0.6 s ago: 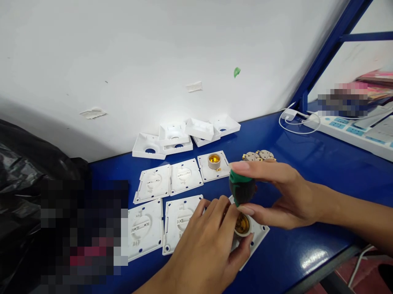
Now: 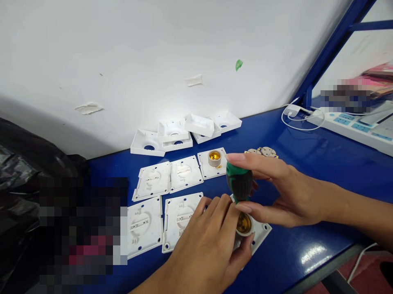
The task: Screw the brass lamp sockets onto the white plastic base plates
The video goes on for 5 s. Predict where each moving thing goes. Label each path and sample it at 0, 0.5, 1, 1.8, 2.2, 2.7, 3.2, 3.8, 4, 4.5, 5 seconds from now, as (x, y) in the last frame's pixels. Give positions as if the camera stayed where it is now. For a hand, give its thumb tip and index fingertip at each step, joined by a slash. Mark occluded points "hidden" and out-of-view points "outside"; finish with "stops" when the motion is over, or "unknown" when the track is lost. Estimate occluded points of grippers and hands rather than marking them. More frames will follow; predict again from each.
green and black screwdriver: (239, 182) (237, 176) (236, 175) (236, 172) stops
right hand: (242, 207)/(225, 161) (241, 204)/(221, 152) (243, 204)/(222, 149) (242, 206)/(224, 139) (243, 208)/(222, 139) (244, 211)/(224, 140) (242, 208)/(222, 137) (244, 210)/(223, 139) (245, 209)/(224, 138) (244, 219)/(222, 138) (243, 216)/(222, 139)

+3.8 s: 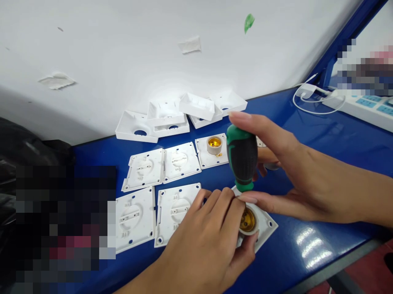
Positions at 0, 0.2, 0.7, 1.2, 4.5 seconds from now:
right hand: (251, 211)/(228, 114) (251, 209)/(230, 112) (251, 223)/(226, 114) (250, 219)/(226, 114) unknown

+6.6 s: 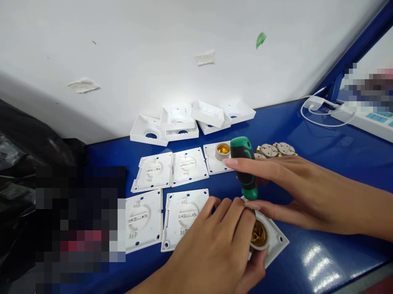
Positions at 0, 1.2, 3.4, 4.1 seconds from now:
green and black screwdriver: (244, 170) hidden (277, 190) (272, 188)
brass lamp socket: (258, 234) (260, 240) stops
left hand: (254, 239)/(254, 222) (257, 241)/(256, 231) (262, 243)/(255, 226) (265, 241)/(256, 224)

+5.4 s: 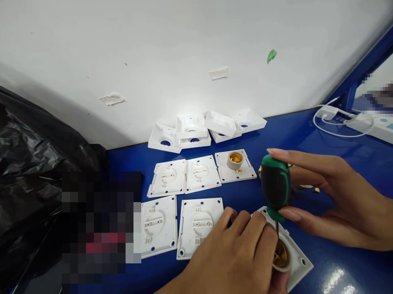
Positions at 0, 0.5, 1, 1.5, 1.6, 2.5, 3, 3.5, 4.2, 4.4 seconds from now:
green and black screwdriver: (276, 189) (266, 184) (262, 182) (262, 182) (261, 182) (261, 181) stops
right hand: (283, 207)/(278, 149) (279, 205)/(261, 147) (273, 201)/(255, 143) (274, 204)/(256, 144) (276, 205)/(258, 144) (276, 202)/(256, 143) (278, 204)/(257, 144) (275, 200)/(257, 142) (277, 202)/(259, 142) (273, 200)/(256, 142)

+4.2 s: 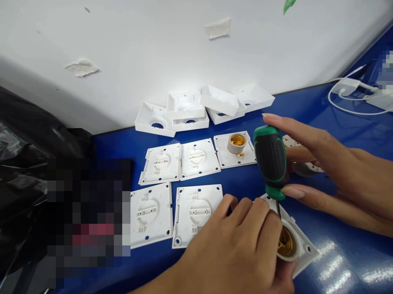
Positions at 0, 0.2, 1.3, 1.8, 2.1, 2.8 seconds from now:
right hand: (289, 191)/(273, 114) (284, 189)/(268, 114) (283, 181)/(269, 115) (289, 191)/(273, 116) (287, 188)/(268, 115) (293, 191)/(273, 113)

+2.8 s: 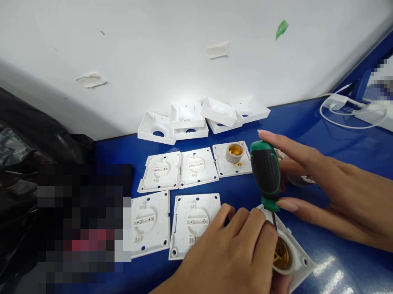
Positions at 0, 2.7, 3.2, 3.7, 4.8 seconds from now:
brass lamp socket: (281, 255) (293, 259) (312, 270) (327, 291) (312, 255)
white base plate with socket: (286, 259) (315, 275) hidden hidden hidden
white plastic base plate: (195, 225) (195, 225) (195, 225) (195, 225) (203, 227)
left hand: (286, 257)/(271, 239) (285, 262)/(279, 242) (286, 260)/(281, 251) (280, 263)/(284, 242) (233, 262)/(230, 192)

